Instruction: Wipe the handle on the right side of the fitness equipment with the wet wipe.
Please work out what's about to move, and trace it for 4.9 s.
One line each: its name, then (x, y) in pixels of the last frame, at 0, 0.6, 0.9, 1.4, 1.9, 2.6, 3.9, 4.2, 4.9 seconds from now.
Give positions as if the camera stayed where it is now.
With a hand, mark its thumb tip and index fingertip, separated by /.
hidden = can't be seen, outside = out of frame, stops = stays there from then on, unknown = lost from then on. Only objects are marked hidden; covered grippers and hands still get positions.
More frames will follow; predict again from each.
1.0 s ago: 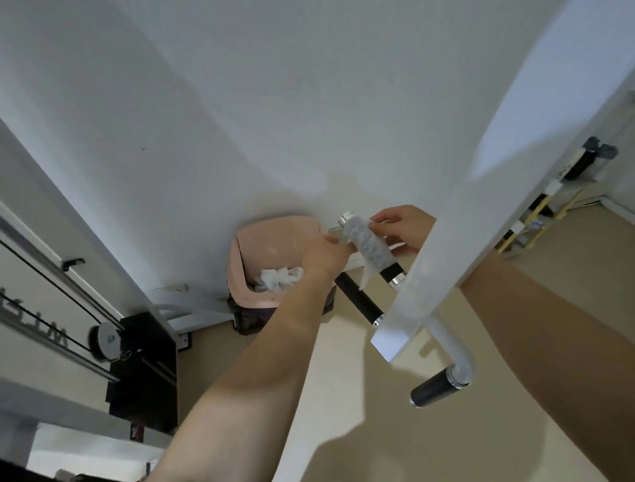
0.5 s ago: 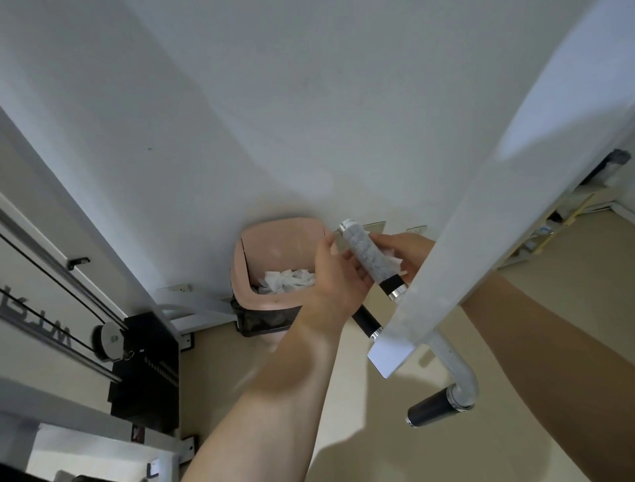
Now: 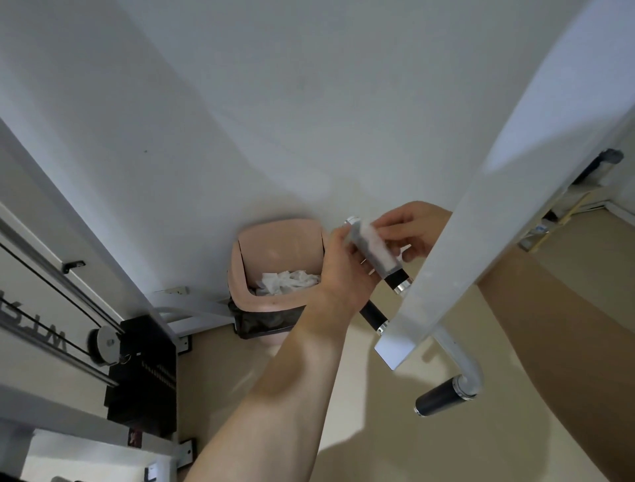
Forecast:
white wet wipe: (373, 247) (378, 261) (386, 264) (369, 262) (377, 271) (370, 259) (363, 257) (375, 285) (370, 264)
left hand: (357, 225)/(385, 234) (384, 216)/(385, 226) (389, 231)/(382, 240) (372, 216)/(357, 232) (401, 242)/(377, 254) (383, 224)/(362, 238) (364, 218)/(354, 235) (377, 238)/(373, 267) (311, 213)/(347, 228)
right hand: (371, 233)/(365, 238) (465, 244)/(448, 252) (469, 245)/(452, 258) (467, 253)/(444, 259) (468, 252)/(444, 257) (468, 244)/(442, 257) (461, 258)/(445, 269) (462, 260)/(447, 276) (461, 258)/(446, 271)

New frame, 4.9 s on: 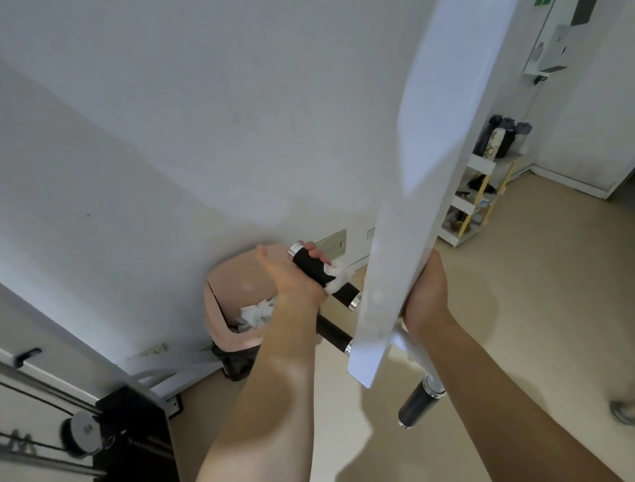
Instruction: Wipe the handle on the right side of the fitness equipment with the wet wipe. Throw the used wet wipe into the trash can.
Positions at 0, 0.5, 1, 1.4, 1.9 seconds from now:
white wet wipe: (336, 275) (323, 286) (311, 296) (227, 395) (237, 370)
left hand: (270, 241)/(307, 248) (366, 306)/(361, 302) (263, 313)/(262, 305) (224, 357)/(231, 351) (228, 365)/(238, 364)
right hand: (411, 251)/(401, 266) (413, 235)/(400, 248) (458, 278)/(451, 282) (228, 358)/(216, 364) (232, 375)/(227, 372)

